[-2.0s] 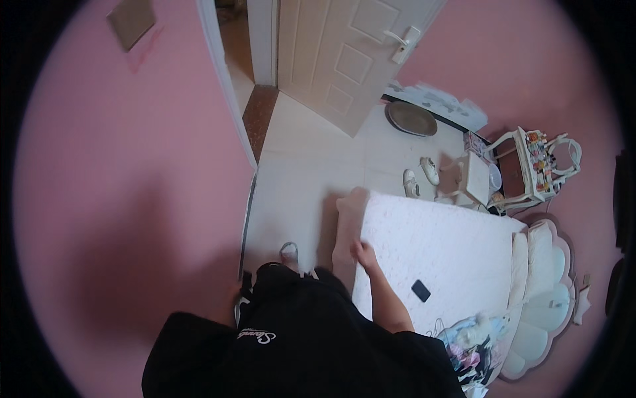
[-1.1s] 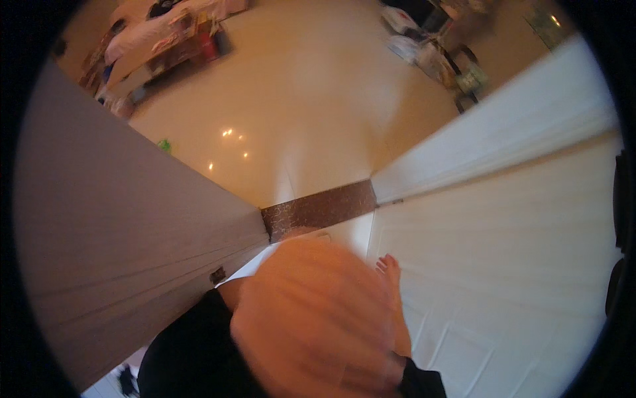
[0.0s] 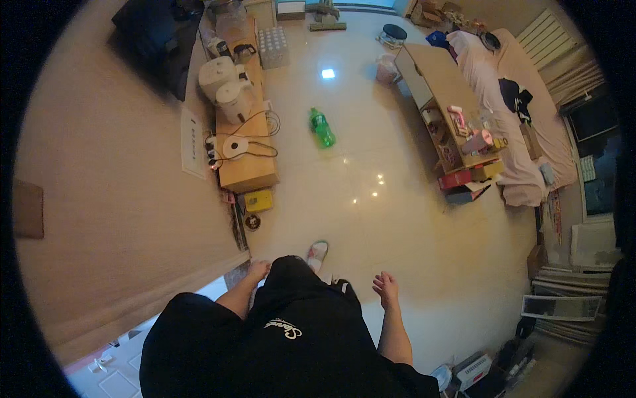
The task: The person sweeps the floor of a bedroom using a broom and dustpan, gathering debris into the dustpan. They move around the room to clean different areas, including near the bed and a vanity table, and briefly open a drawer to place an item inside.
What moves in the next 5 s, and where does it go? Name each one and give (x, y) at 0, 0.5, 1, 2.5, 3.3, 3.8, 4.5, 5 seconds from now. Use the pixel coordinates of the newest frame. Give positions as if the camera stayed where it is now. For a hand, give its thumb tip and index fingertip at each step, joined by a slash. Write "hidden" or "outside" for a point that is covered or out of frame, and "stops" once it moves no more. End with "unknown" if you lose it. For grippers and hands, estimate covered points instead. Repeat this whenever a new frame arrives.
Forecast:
green sponge mop: (327, 14) (327, 14) (327, 14) outside outside outside (452, 32) (495, 147)
long-handled broom: hidden hidden hidden outside outside outside (346, 34) (356, 143)
long-handled dustpan: hidden hidden (331, 11) (331, 11) (329, 8) (322, 44) (320, 109) (315, 180)
left hand: (269, 267)/(269, 267) (334, 113)/(334, 126) (322, 78)/(324, 83) outside outside outside (472, 21)/(467, 19) (529, 144)/(524, 135)
right hand: (387, 275)/(384, 276) (423, 162)/(418, 168) (410, 58)/(408, 62) outside outside outside (315, 23)/(295, 28) (304, 158)/(272, 146)

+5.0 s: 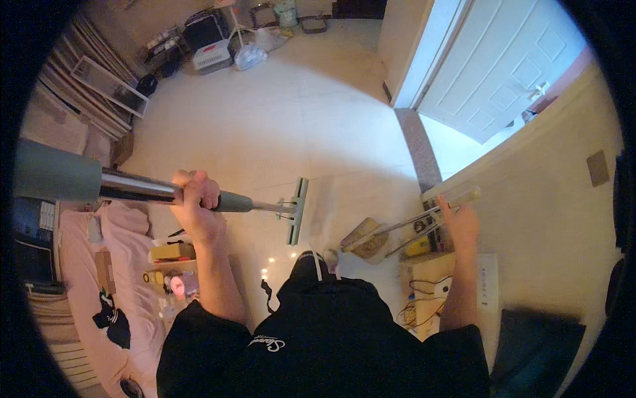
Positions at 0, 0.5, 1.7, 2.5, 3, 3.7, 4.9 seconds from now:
green sponge mop: (238, 203) (397, 43) (546, 121) (546, 200) (561, 224) (432, 305) (432, 305)
long-handled broom: (393, 227) (442, 106) (531, 146) (536, 180) (535, 183) (536, 177) (547, 140)
long-handled dustpan: (370, 242) (425, 103) (529, 145) (536, 179) (535, 182) (536, 180) (543, 134)
white paneled door: (492, 65) (492, 65) (492, 65) hidden hidden hidden (459, 61)
left hand: (201, 177)/(197, 198) (401, 27)/(395, 31) (553, 118)/(551, 115) (558, 225)/(554, 227) (577, 244)/(578, 245) (559, 217)/(561, 222) (502, 124)/(499, 122)
right hand: (442, 200)/(458, 217) (474, 116)/(481, 128) (529, 152)/(529, 159) (530, 177)/(526, 185) (527, 177)/(524, 183) (527, 173)/(526, 177) (546, 148)/(544, 151)

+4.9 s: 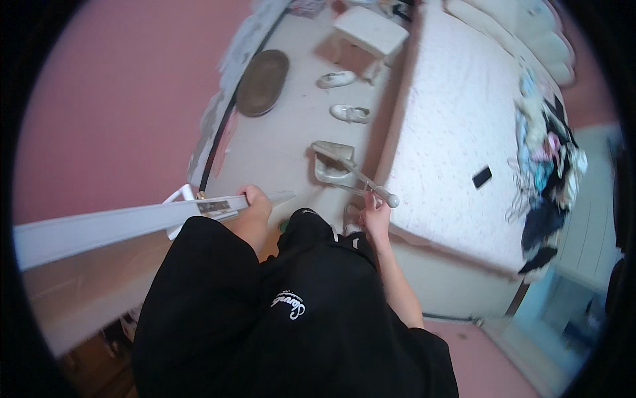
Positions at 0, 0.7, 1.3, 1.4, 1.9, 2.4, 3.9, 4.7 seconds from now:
long-handled broom: (356, 172) (291, 175) (220, 205) (212, 200) (206, 126) (214, 143) (178, 169) (200, 131)
long-handled dustpan: (334, 167) (291, 185) (234, 213) (228, 208) (210, 194) (211, 190) (213, 201) (211, 192)
white paneled door: (129, 244) (182, 346) stops
left hand: (252, 206)/(249, 201) (279, 233)/(281, 233) (242, 213)/(239, 219) (231, 211)/(229, 215) (199, 223)/(204, 234) (199, 224)/(201, 228) (208, 233)/(213, 240) (198, 232)/(200, 238)
right hand: (366, 193)/(367, 192) (306, 177)/(313, 172) (220, 195)/(235, 209) (215, 197)/(219, 207) (224, 116)/(231, 117) (236, 138)/(240, 139) (194, 155)/(198, 156) (225, 110)/(229, 111)

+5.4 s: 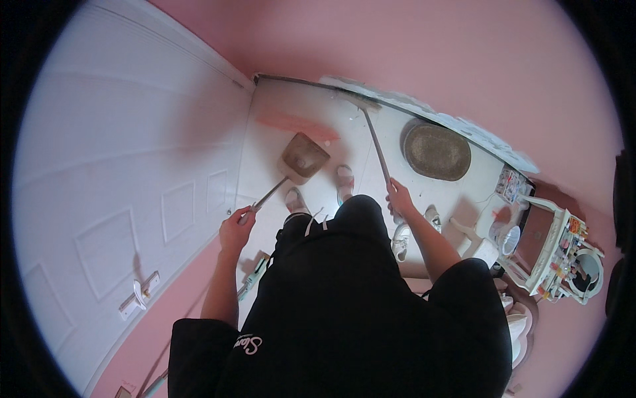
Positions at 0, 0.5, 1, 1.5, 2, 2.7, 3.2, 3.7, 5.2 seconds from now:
long-handled broom: (377, 144) (373, 156) (359, 168) (373, 202) (403, 195) (401, 178) (411, 196) (467, 260) (540, 254)
long-handled dustpan: (302, 160) (296, 160) (283, 178) (277, 172) (312, 155) (296, 152) stops
pink plastic bag: (298, 124) (298, 124) (298, 124) (298, 124) (298, 124) (309, 122) (340, 130) (446, 193) (496, 216)
left hand: (252, 213)/(247, 207) (254, 211)/(249, 205) (240, 217)/(236, 213) (216, 212)/(212, 208) (236, 188)/(226, 182) (322, 128)/(319, 121) (339, 144)/(339, 135) (446, 205)/(446, 203) (533, 213)/(529, 209)
right hand: (387, 185)/(388, 178) (391, 190)/(389, 195) (378, 213)/(377, 212) (380, 247)/(381, 241) (400, 234)/(395, 236) (443, 225)/(443, 219) (433, 242)/(428, 237) (465, 281)/(460, 276) (537, 269)/(535, 267)

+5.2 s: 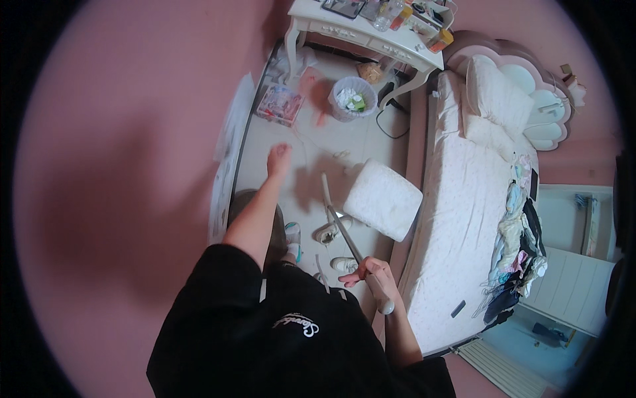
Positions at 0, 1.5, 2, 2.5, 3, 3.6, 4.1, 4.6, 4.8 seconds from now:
long-handled broom: (343, 231) (323, 320) (321, 328) (324, 328) (320, 324) (301, 313) (265, 386) (265, 377) (279, 363)
long-handled dustpan: (273, 359) (273, 359) (278, 349) (276, 356) (284, 352) (294, 350) (292, 351) (292, 358) (293, 357)
brown oval scratching pad: (244, 214) (257, 268) (255, 274) stops
left hand: (288, 149)/(285, 149) outside outside outside outside outside outside outside outside
right hand: (369, 262)/(361, 275) (339, 334)/(338, 329) (338, 339)/(337, 335) (351, 344)/(349, 334) (347, 337)/(351, 337) (341, 332)/(340, 324) (296, 384)/(294, 378) (284, 371)/(283, 368) (308, 355)/(307, 353)

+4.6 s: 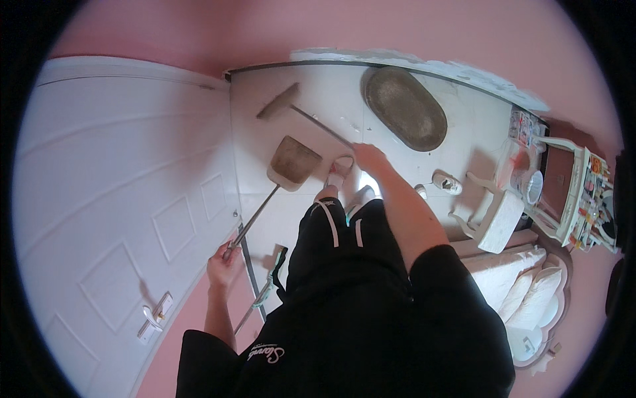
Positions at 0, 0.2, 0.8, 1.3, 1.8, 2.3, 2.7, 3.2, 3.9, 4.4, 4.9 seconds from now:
long-handled broom: (318, 123) (354, 146) (370, 205) (367, 204) (367, 217) (343, 222) (322, 214) (309, 213) (315, 198) (329, 174) (320, 215)
long-handled dustpan: (292, 164) (296, 169) (300, 169) (296, 161) (309, 161) (302, 166) (296, 168) (289, 166) (287, 169) (290, 177) (283, 200)
left hand: (238, 250)/(231, 242) (229, 240)/(222, 236) (225, 198)/(218, 184) (230, 190)/(224, 177) (258, 188)/(253, 171) (248, 194)/(243, 177) (244, 201)/(238, 187) (238, 204)/(231, 193) (225, 221)/(216, 210) (242, 243)/(229, 240) (251, 271)/(245, 272)
right hand: (358, 156)/(354, 152) (395, 188)/(393, 185) (376, 266)/(376, 258) (371, 254)/(372, 248) (354, 253)/(351, 249) (335, 267)/(337, 260) (332, 263)/(325, 258) (320, 253)/(315, 255) (338, 252)/(333, 250) (352, 218)/(352, 215) (359, 237)/(359, 241)

